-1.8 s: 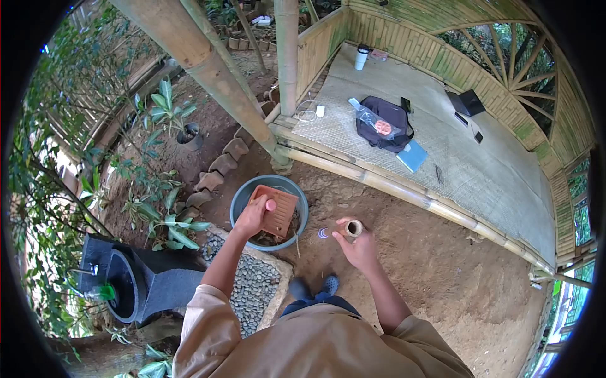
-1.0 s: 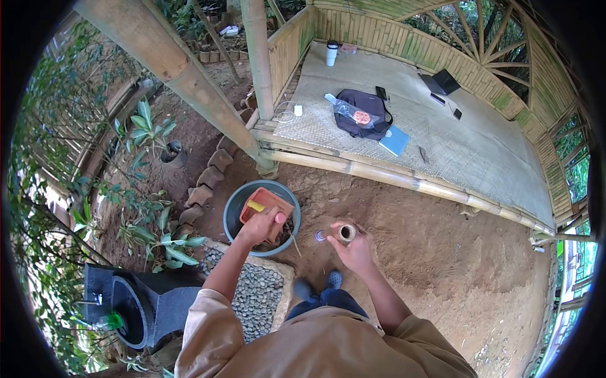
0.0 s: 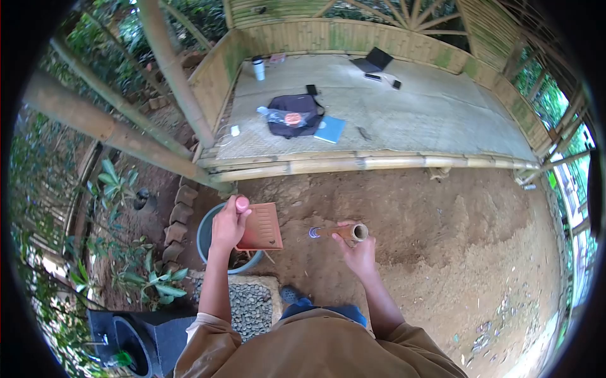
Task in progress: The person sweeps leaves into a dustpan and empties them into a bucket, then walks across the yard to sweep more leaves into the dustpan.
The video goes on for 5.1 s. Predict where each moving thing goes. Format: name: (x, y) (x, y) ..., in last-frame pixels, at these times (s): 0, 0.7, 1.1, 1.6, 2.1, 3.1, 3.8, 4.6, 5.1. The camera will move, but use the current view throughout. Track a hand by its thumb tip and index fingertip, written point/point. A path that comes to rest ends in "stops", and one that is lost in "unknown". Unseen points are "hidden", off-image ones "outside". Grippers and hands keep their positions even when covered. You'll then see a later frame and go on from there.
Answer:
orange long-handled dustpan: (259, 227) (438, 266) (476, 273) (489, 258) (497, 257) (495, 261) (492, 257) (490, 259) (498, 273)
stick broom with bamboo handle: (339, 232) (487, 298) (502, 317) (516, 302) (527, 293) (523, 288) (520, 288) (523, 287) (523, 303)
left hand: (249, 211)/(242, 199) (426, 241)/(426, 230) (475, 248)/(478, 241) (490, 239)/(491, 234) (497, 246)/(498, 241) (494, 260)/(494, 256) (489, 255)/(489, 251) (486, 254)/(486, 249) (495, 268)/(495, 265)
right hand: (336, 236)/(343, 228) (484, 298)/(490, 297) (500, 318)/(504, 318) (513, 308)/(518, 306) (523, 298)/(527, 297) (522, 297)/(525, 298) (515, 295)/(518, 294) (521, 298)/(525, 298) (519, 308)/(521, 308)

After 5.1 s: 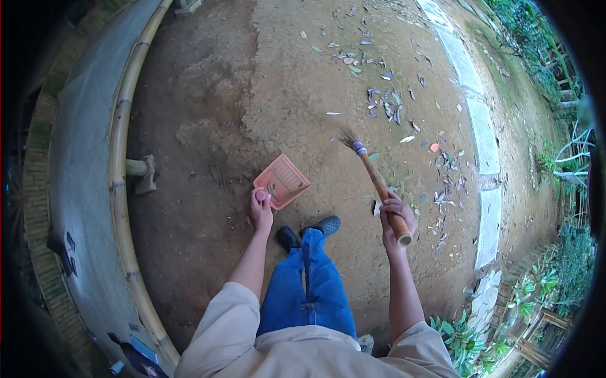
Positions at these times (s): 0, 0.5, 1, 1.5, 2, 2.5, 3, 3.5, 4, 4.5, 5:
orange long-handled dustpan: (281, 181) (308, 165) (334, 176) (370, 213) (385, 233) (391, 228) (390, 217) (407, 208) (409, 202) (414, 201) (414, 186)
stick broom with bamboo handle: (378, 183) (387, 207) (428, 241) (436, 273) (448, 313) (457, 292) (455, 282) (480, 254) (470, 245) (488, 254) (497, 221)
small heap of dry leaves: hidden hidden hidden hidden (380, 232) (387, 231) (385, 219) (401, 210) (404, 205) (408, 203) (409, 191)
left hand: (269, 194)/(263, 189) (290, 177)/(285, 171) (317, 194)/(312, 186) (353, 224)/(352, 215) (367, 235)/(367, 227) (377, 230)/(380, 223) (371, 220)/(371, 212) (389, 212)/(387, 203) (396, 209)/(388, 200) (397, 205)/(390, 198) (399, 194)/(391, 189)
right hand: (383, 207)/(387, 209) (401, 235)/(407, 236) (432, 275)/(438, 278) (426, 292)/(430, 293) (444, 336)/(448, 338) (450, 308)/(453, 311) (455, 302)/(458, 304) (477, 272)/(481, 275) (465, 260)/(469, 259) (488, 274)/(491, 274) (499, 238)/(502, 238)

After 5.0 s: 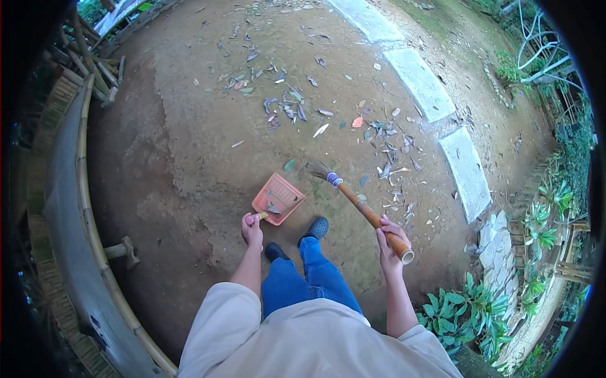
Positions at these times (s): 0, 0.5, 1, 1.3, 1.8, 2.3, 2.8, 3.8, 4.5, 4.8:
orange long-handled dustpan: (277, 198) (277, 191) (275, 193) (270, 191) (266, 190) (265, 185) (246, 178) (199, 154) (194, 149) (195, 145)
stick broom with bamboo handle: (365, 210) (354, 191) (351, 196) (346, 178) (330, 185) (326, 191) (339, 157) (215, 90) (195, 97) (199, 85)
small heap of dry leaves: (273, 206) (272, 199) (273, 201) (267, 198) (264, 197) (265, 191) (245, 181) (199, 156) (194, 154) (195, 151)
left hand: (257, 216)/(251, 213) (260, 211)/(253, 208) (254, 213)/(247, 212) (253, 209)/(246, 208) (253, 207)/(246, 207) (243, 209)/(238, 211) (217, 198)/(211, 200) (185, 174)/(181, 177) (185, 170)/(181, 172) (186, 164)/(181, 166)
right hand: (378, 231)/(382, 230) (367, 207)/(369, 202) (371, 210)/(373, 205) (361, 189)/(364, 184) (349, 192)/(351, 187) (347, 203)/(350, 197) (369, 168)/(372, 164) (223, 95)/(226, 91) (206, 98)/(207, 92) (210, 85)/(213, 81)

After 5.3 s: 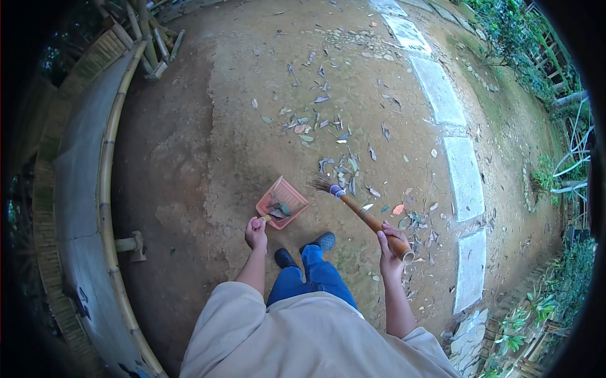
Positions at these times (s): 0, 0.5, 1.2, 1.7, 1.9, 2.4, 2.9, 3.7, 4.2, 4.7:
orange long-handled dustpan: (281, 202) (302, 193) (299, 196) (301, 197) (302, 199) (302, 205) (292, 219) (282, 227) (288, 215) (293, 208)
stick broom with bamboo handle: (365, 217) (375, 194) (374, 217) (378, 204) (368, 212) (367, 239) (373, 251) (354, 266) (369, 264) (393, 258)
small heap of dry leaves: (278, 208) (298, 199) (296, 198) (298, 200) (298, 201) (297, 208) (287, 221) (278, 229) (285, 218) (289, 211)
left hand: (264, 221)/(256, 218) (287, 210)/(280, 206) (284, 212)/(276, 207) (285, 212)/(278, 206) (287, 214)/(280, 207) (283, 218)/(277, 212) (270, 229)/(264, 223) (263, 236)/(256, 231) (263, 227)/(255, 223) (268, 218)/(260, 214)
right hand: (380, 234)/(384, 232) (376, 206)/(382, 201) (388, 230)/(389, 226) (381, 219)/(385, 217) (370, 229)/(373, 226) (377, 258)/(381, 254) (381, 266)/(385, 263) (375, 278)/(375, 277) (388, 278)/(389, 277) (417, 275)/(417, 275)

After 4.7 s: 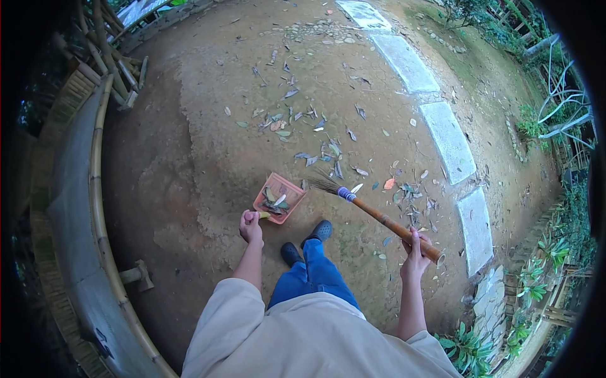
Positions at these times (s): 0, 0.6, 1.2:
orange long-handled dustpan: (278, 198) (290, 175) (276, 163)
stick broom with bamboo handle: (386, 222) (392, 194) (397, 191)
small heap of dry leaves: (276, 201) (287, 178) (273, 165)
left hand: (256, 212)/(248, 210) (253, 183)/(246, 183) (246, 175)/(238, 173)
right hand: (415, 233)/(415, 234) (422, 204)/(423, 205) (421, 204)/(422, 203)

